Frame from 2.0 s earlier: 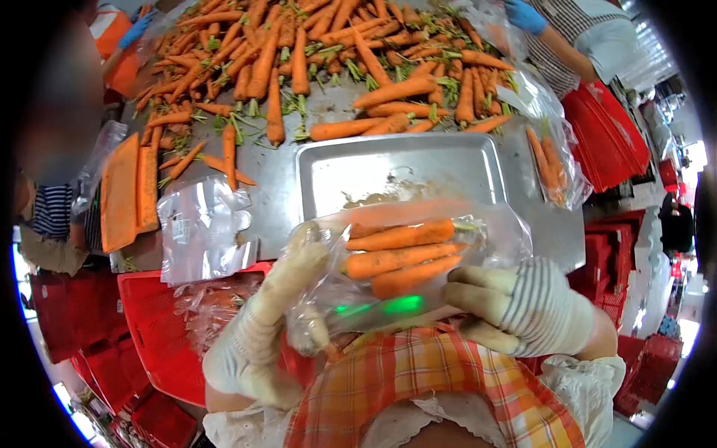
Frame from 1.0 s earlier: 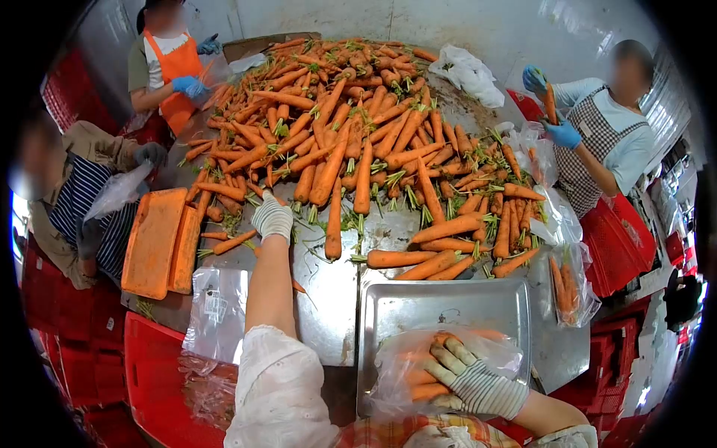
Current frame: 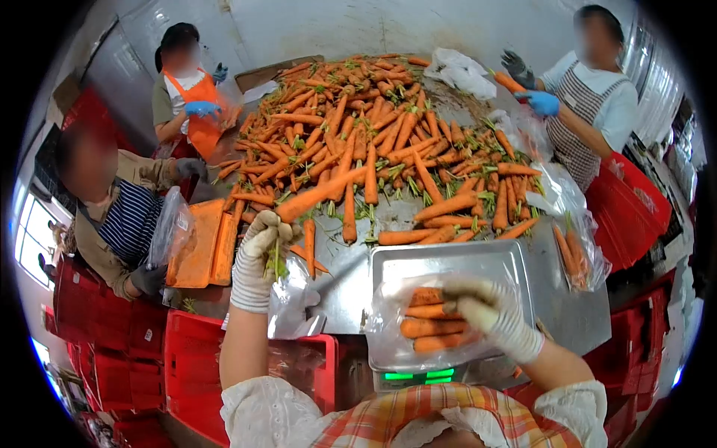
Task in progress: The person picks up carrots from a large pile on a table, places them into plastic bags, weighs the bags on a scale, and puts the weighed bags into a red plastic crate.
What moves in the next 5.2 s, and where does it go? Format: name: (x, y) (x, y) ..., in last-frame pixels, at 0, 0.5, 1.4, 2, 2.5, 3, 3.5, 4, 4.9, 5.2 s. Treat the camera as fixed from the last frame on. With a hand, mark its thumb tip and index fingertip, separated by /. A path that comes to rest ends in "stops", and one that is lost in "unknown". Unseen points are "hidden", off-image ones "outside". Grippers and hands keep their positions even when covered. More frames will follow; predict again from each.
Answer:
clear plastic bag of carrots: (431, 319) (452, 335) (447, 334) (463, 353) (453, 329) (466, 347) (449, 321) (455, 326) (256, 394) (271, 367)
carrot with green stem: (317, 195) (487, 295) (444, 318) (469, 357) hidden hidden hidden hidden hidden hidden
left hand: (271, 229)/(274, 220) (334, 304)/(346, 296) (404, 373)/(385, 301) (370, 374)/(337, 294) (368, 295)/(387, 283) (501, 331)/(476, 248) (404, 269)/(409, 255) (453, 323)/(456, 281) (236, 395)/(221, 393) (253, 370)/(256, 371)
right hand: (457, 310)/(446, 288) (504, 290)/(488, 266) (466, 343)/(464, 329) (549, 326)/(556, 289) (546, 274)/(536, 270) (491, 317)/(485, 282) (497, 341)/(485, 334) (471, 332)/(461, 325) (405, 367)/(390, 361) (402, 359)/(388, 350)

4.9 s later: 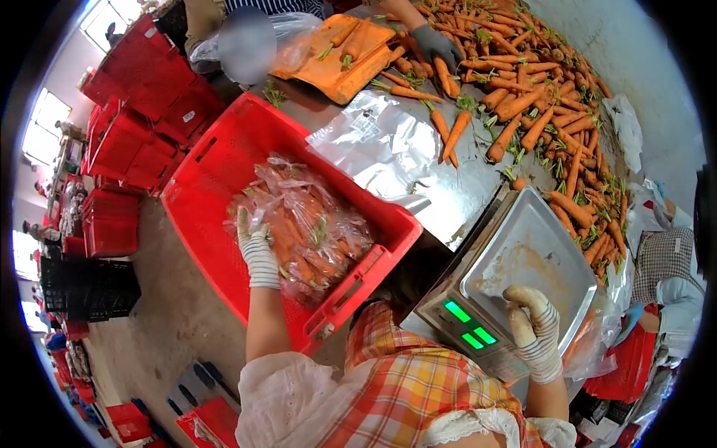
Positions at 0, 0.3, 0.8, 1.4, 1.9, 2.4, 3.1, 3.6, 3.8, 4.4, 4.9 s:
clear plastic bag of carrots: (280, 230) (304, 212) (296, 224) (401, 286) hidden hidden hidden hidden hidden hidden hidden
clear plastic bag of carrots: (592, 342) (592, 342) (592, 342) (602, 343) (585, 346) (599, 360) (601, 368) (605, 369) (605, 369) (563, 325) (536, 314)
left hand: (264, 219)/(246, 207) (291, 203)/(289, 206) (300, 212)/(297, 209) (468, 134)/(473, 105) (551, 297)/(572, 253) (549, 308)/(565, 268) (603, 284)/(611, 239) (631, 328)/(684, 251) (616, 270)/(650, 249) (575, 337)/(608, 292) (532, 357)/(558, 296)
right hand: (517, 313)/(512, 299) (511, 303)/(509, 286) (635, 336)/(644, 326) (636, 361)/(632, 365) (576, 364)/(598, 351) (640, 365)/(636, 368) unknown

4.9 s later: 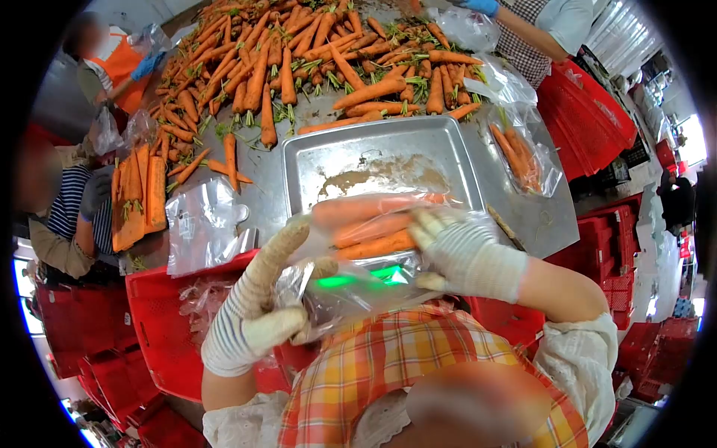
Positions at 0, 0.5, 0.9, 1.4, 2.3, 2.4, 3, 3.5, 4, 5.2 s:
clear plastic bag of carrots: (370, 230) (377, 222) (377, 222) (377, 222) (377, 222) (377, 222) (377, 222) (387, 224) (368, 251) (374, 217)
tapered orange carrot: (225, 170) (225, 170) (225, 170) (225, 170) (214, 164) (210, 159) (270, 93) (462, 122) (449, 268) (374, 230)
left hand: (298, 317)/(298, 231) (170, 230)/(144, 180) (225, 217)/(211, 197) (213, 139)/(207, 134) (210, 171)/(211, 155) (206, 171)/(204, 157) (253, 137)/(254, 97) (345, 317)/(305, 217) (250, 315)/(268, 219) (275, 253)/(290, 207)
right hand: (421, 276)/(415, 225) (522, 221)/(499, 140) (502, 100)/(486, 51) (518, 125)/(518, 96) (471, 130)/(470, 102) (477, 131)/(473, 100) (319, 95)/(299, 121) (479, 136)/(451, 102) (401, 290)/(373, 279) (457, 208)/(455, 161)

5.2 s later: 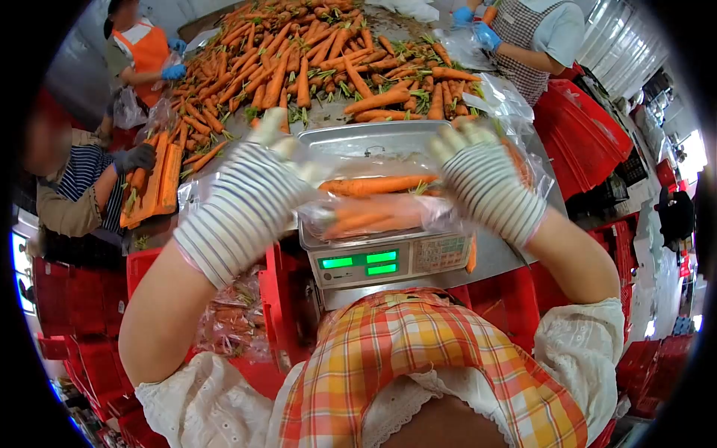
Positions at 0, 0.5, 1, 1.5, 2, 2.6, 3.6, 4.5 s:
clear plastic bag of carrots: (375, 204) (393, 202) (391, 199) (373, 213) (381, 218) (379, 203) (308, 211) (192, 354)
left hand: (287, 208)/(306, 168) (396, 123)/(376, 83) (385, 146)/(388, 126) (383, 190)/(375, 129) (394, 184)/(390, 177) (351, 136)/(345, 129) (268, 184)/(275, 177) (184, 355)/(183, 352)
right hand: (448, 186)/(446, 146) (421, 163)/(420, 148) (427, 157)/(410, 153) (394, 178)/(378, 159) (410, 225)/(394, 217) (418, 223)/(405, 224) (347, 211)/(313, 180) (279, 261)/(258, 243)

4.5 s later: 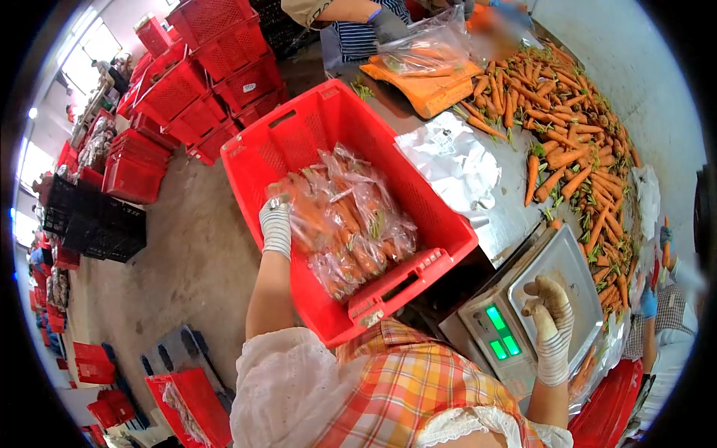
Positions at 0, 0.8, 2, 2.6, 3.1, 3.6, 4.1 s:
clear plastic bag of carrots: (305, 215) (304, 217) (331, 207) stops
left hand: (287, 200)/(288, 197) (324, 204)/(329, 219) (432, 231)/(431, 216) (446, 319)/(453, 311) (416, 303)/(421, 319) (443, 297)/(447, 309) (482, 277)/(480, 301)
right hand: (536, 307)/(538, 281) (498, 283)/(499, 257) (467, 435)/(466, 432) (477, 390)/(476, 388) (474, 384)/(472, 385) (477, 386)/(474, 387) (471, 386)/(470, 384)

